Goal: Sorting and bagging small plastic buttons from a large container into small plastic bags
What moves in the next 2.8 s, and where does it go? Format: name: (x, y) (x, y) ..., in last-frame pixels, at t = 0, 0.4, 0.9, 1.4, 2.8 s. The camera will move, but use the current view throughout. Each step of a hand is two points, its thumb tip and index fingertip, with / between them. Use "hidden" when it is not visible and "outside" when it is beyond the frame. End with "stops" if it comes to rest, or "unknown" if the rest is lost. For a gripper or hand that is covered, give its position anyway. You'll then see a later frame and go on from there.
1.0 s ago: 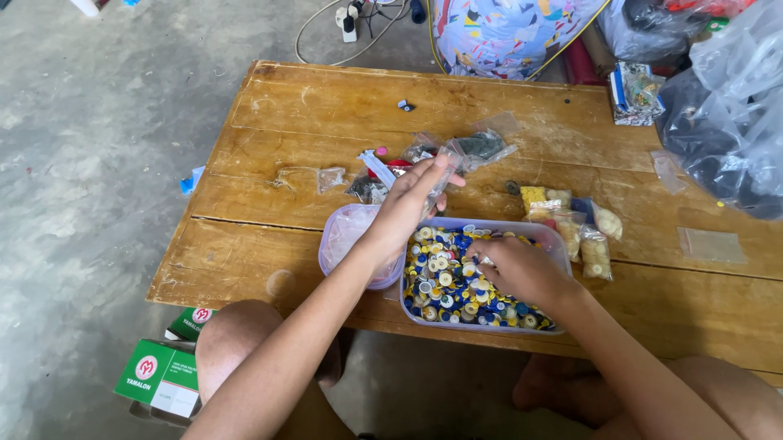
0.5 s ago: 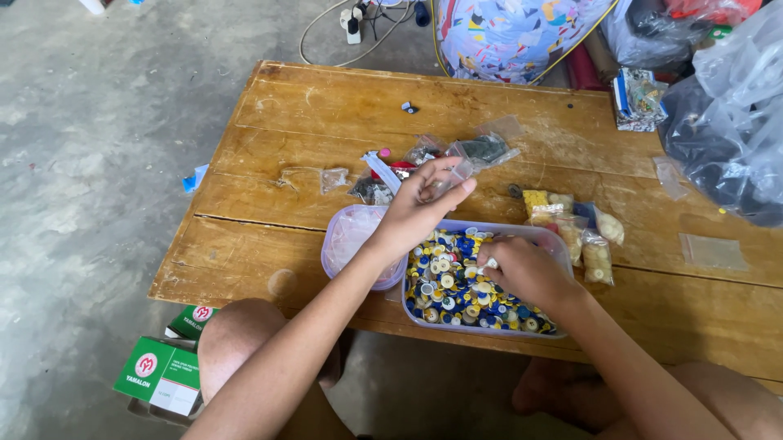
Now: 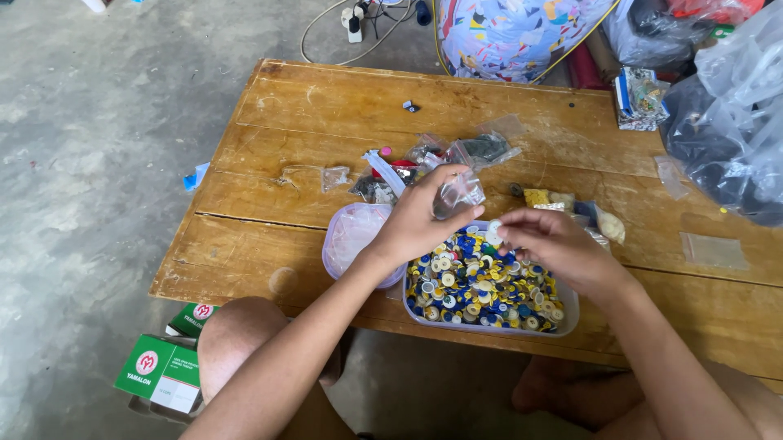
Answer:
small clear zip bag: (459, 194) (465, 208) (474, 222) (475, 224) (441, 179)
few white plastic buttons: (494, 232) (499, 226) (497, 219) (477, 230) (435, 203)
left hand: (479, 209)/(468, 167) (475, 231)/(479, 184) (481, 241)/(492, 199) (482, 244)/(491, 203) (430, 149)/(466, 179)
right hand: (505, 234)/(494, 227) (511, 230)/(497, 224) (507, 225)/(499, 214) (511, 229)/(495, 202) (457, 269)/(459, 254)

